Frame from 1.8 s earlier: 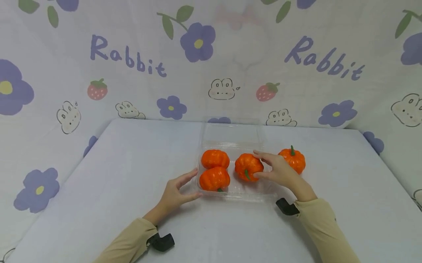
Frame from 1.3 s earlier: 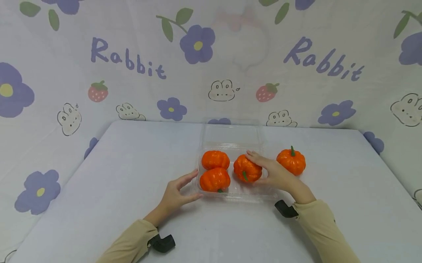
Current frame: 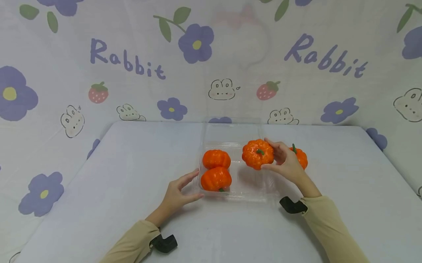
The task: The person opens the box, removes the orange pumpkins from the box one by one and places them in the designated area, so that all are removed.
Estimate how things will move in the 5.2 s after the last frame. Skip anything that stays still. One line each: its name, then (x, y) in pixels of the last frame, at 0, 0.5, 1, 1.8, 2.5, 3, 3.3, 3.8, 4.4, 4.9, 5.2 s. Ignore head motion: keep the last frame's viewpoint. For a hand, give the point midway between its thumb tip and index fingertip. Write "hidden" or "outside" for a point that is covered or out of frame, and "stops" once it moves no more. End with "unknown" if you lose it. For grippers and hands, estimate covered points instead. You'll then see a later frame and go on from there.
orange toy pumpkin: (258, 154) (261, 154) (264, 158) (278, 155) (287, 156) (307, 154) (316, 154) (325, 157) (330, 161) (327, 165) (326, 165)
right hand: (264, 154) (266, 150) (269, 151) (281, 149) (289, 148) (306, 148) (315, 149) (323, 152) (328, 156) (326, 159) (324, 159)

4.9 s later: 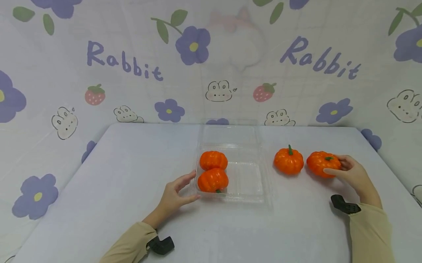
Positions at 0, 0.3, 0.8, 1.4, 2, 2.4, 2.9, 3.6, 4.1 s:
right hand: (322, 160) (321, 160) (319, 161) (322, 160) (325, 159) (330, 151) (321, 140) (309, 139) (296, 141)

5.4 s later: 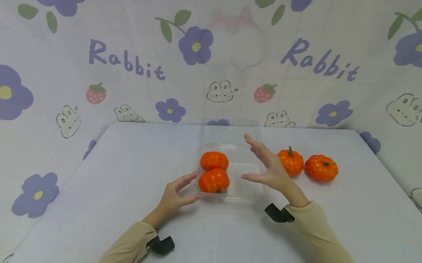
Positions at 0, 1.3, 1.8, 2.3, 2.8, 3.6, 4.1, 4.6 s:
right hand: (246, 156) (222, 174) (220, 179) (222, 177) (224, 176) (226, 173) (227, 170) (228, 168)

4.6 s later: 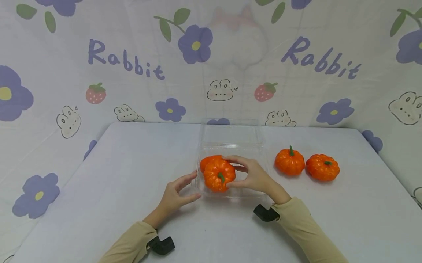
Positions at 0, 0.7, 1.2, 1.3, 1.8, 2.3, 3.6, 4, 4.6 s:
orange toy pumpkin: (220, 176) (222, 174) (223, 174) (223, 173) (228, 172) (234, 172) (278, 175) (288, 178) (296, 182)
right hand: (229, 168) (230, 165) (232, 164) (232, 164) (237, 163) (242, 162) (283, 167) (293, 169) (300, 173)

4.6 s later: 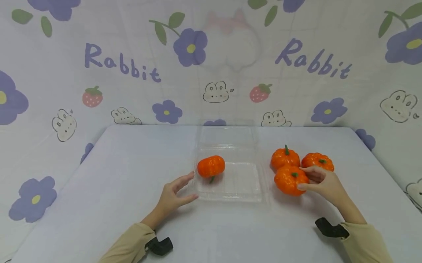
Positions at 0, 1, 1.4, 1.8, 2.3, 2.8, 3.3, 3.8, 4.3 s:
right hand: (296, 172) (296, 177) (296, 178) (296, 178) (296, 178) (298, 176) (293, 166) (262, 161) (235, 161)

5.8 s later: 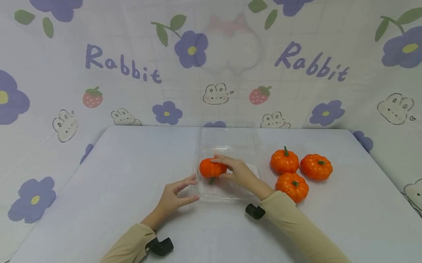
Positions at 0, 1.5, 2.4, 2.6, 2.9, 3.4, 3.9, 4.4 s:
orange toy pumpkin: (212, 168) (211, 175) (216, 174) (217, 175) (219, 174) (222, 172) (230, 167) (255, 164)
right hand: (220, 166) (219, 171) (225, 168) (226, 167) (227, 164) (231, 164) (239, 160) (261, 159)

